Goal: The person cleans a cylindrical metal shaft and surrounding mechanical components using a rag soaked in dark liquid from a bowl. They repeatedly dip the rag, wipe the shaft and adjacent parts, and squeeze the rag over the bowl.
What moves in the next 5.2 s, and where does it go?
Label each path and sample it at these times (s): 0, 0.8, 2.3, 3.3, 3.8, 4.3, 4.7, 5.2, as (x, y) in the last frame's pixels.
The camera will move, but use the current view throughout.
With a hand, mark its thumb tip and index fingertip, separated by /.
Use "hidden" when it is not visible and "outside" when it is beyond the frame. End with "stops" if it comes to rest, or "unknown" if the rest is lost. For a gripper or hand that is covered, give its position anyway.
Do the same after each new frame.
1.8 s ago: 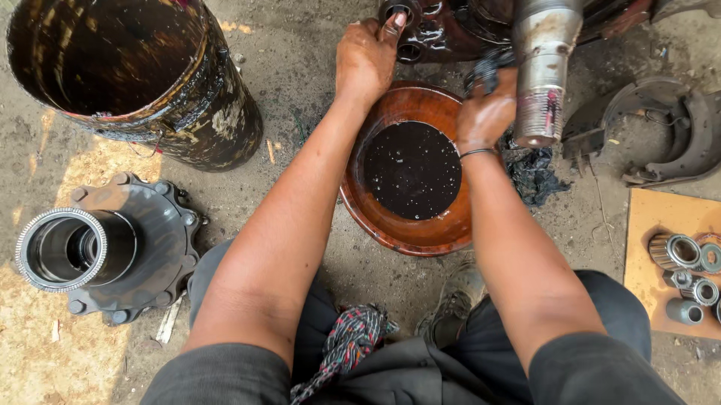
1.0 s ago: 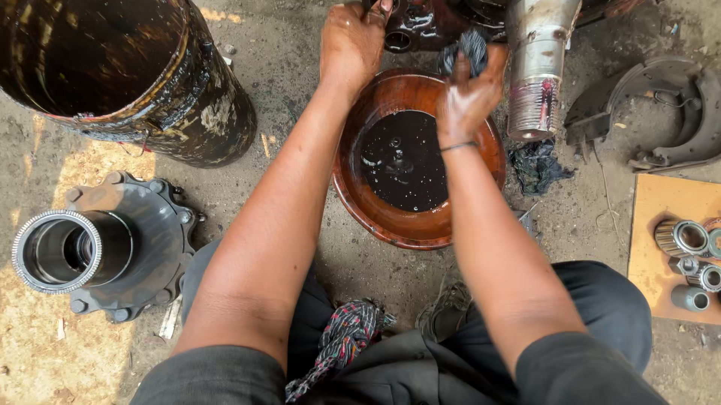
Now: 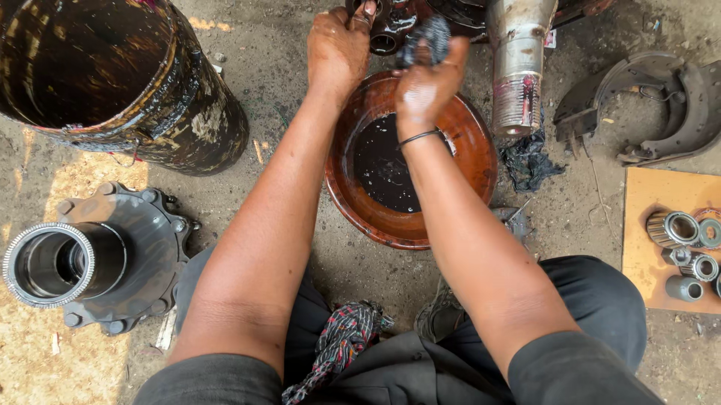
dark soaked cleaning rag: (426, 43) (425, 52) (386, 97) (379, 59) (382, 56) (386, 55) (368, 68) (378, 61)
left hand: (370, 2)/(358, 30) (370, 2)/(359, 39) (376, 92)/(379, 78) (376, 52)/(376, 41) (376, 65)/(372, 49) (382, 64)/(378, 49) (373, 54)/(377, 45) (374, 64)/(377, 65)
right hand: (431, 40)/(441, 49) (428, 53)/(445, 44) (410, 68)/(406, 88) (375, 99)/(391, 62) (387, 110)/(401, 56) (369, 103)/(385, 58) (373, 81)/(369, 61) (373, 110)/(392, 67)

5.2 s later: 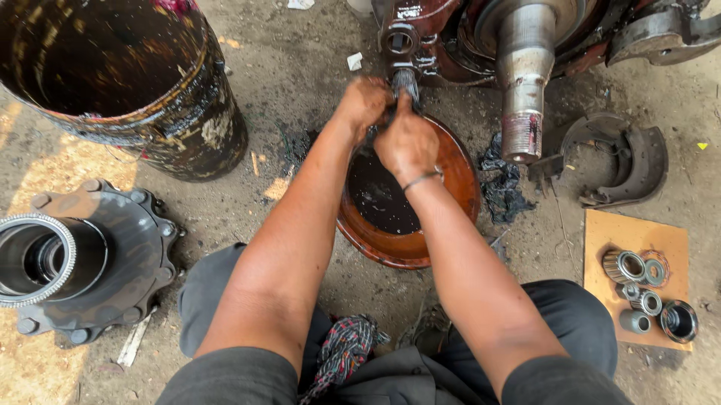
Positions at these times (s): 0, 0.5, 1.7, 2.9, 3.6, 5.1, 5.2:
dark soaked cleaning rag: (400, 92) (401, 91) (390, 110) (394, 110) (418, 115) (408, 38) (405, 32)
left hand: (395, 94)/(398, 95) (391, 85)/(394, 84) (396, 75)/(400, 84) (400, 89)/(398, 101) (411, 117)/(408, 106) (385, 51)/(392, 60) (380, 44)/(385, 58)
right hand: (391, 133)/(411, 99) (401, 130)/(412, 85) (390, 98)/(405, 73) (402, 107)/(413, 77) (427, 128)/(434, 113) (393, 77)/(397, 71) (392, 73)/(393, 66)

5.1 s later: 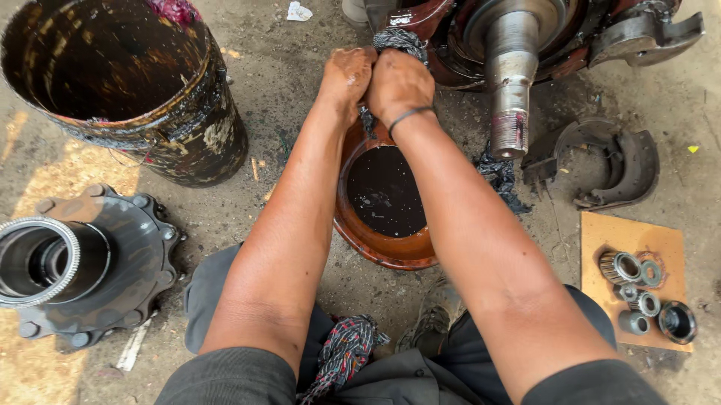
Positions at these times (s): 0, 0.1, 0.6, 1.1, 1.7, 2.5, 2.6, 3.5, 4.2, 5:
dark soaked cleaning rag: (397, 45) (393, 40) (413, 89) (397, 63) (393, 44) (376, 99) (373, 99) (385, 58) (412, 86) (395, 62)
left hand: (375, 58)/(382, 66) (370, 52)/(375, 65) (400, 82)/(381, 86) (391, 45)/(380, 44) (387, 54)/(382, 47) (374, 55)/(372, 67) (373, 53)/(375, 74) (377, 57)/(375, 45) (419, 65)/(403, 48) (389, 87)/(384, 70)
right hand: (383, 83)/(388, 77) (383, 79)/(383, 72) (400, 127)/(403, 97) (410, 108)/(418, 87) (367, 108)/(378, 110) (393, 69)/(392, 46) (391, 54)/(387, 35) (417, 117)/(420, 83) (496, 85)/(511, 68) (498, 93)/(510, 76)

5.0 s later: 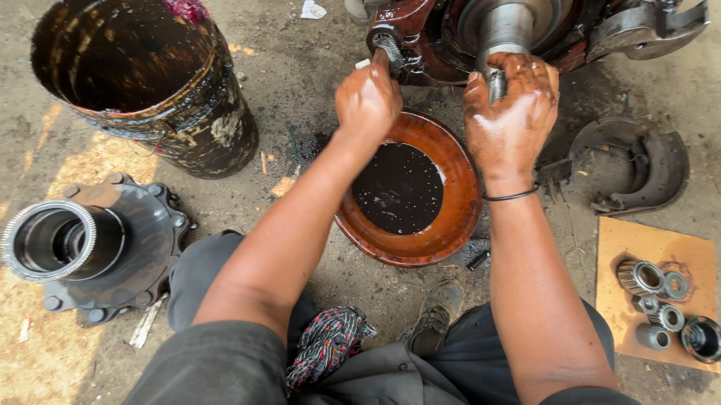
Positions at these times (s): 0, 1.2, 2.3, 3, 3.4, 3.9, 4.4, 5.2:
dark soaked cleaning rag: (389, 54) (386, 49) (407, 90) (415, 90) (379, 64) (390, 83) (416, 64) (380, 124)
left hand: (383, 80)/(379, 63) (377, 100)/(372, 51) (394, 71)/(382, 29) (403, 61)/(360, 7) (374, 83)/(376, 34) (394, 107)/(381, 46) (402, 43)/(389, 24) (364, 77)/(364, 56)

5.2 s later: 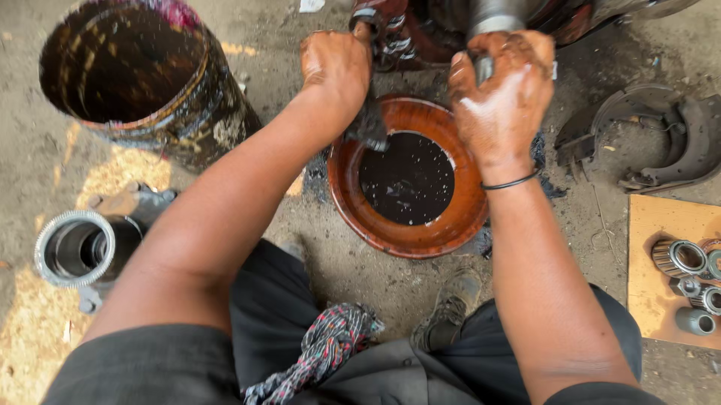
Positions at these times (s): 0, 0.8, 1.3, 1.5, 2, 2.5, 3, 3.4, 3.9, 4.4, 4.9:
dark soaked cleaning rag: (370, 118) (368, 131) (374, 125) (375, 118) (373, 109) (362, 50) (365, 73) (360, 69) (388, 149) (406, 161) (390, 205)
left hand: (348, 71)/(347, 48) (352, 96)/(361, 34) (358, 101)/(360, 39) (364, 90)/(360, 32) (361, 100)/(358, 34) (360, 75)/(361, 41) (350, 86)/(354, 44) (348, 92)/(352, 53) (374, 136)/(371, 97) (396, 161)/(398, 141) (387, 153)/(388, 147)
right hand: (465, 64)/(475, 54) (462, 67)/(475, 53) (464, 73)/(473, 60) (461, 71)/(470, 58) (465, 72)/(475, 58) (461, 71)/(474, 59) (460, 70)/(473, 52) (461, 70)/(476, 58) (449, 116)/(448, 102) (409, 170)/(408, 170) (392, 226)/(396, 216)

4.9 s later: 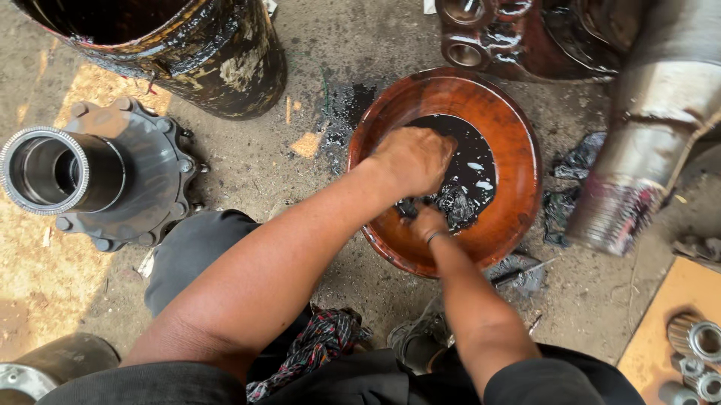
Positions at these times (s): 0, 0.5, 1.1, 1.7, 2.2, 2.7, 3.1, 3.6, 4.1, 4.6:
dark soaked cleaning rag: (415, 205) (434, 195) (436, 198) (477, 148) (533, 103) (539, 11) outside (500, 18) (524, 57) (541, 84)
left hand: (436, 162)/(439, 153) (438, 177)/(436, 163) (431, 180)/(437, 165) (465, 159)/(476, 124) (504, 123)/(503, 70) (469, 41)/outside (453, 34)/outside (457, 48)/outside (469, 54)/outside (471, 51)/outside
right hand: (407, 219)/(414, 207) (428, 217)/(429, 203) (433, 214)/(429, 204) (504, 139)/(507, 134) (521, 112)/(544, 86) outside outside (505, 52)/outside outside (536, 107)/(564, 80)

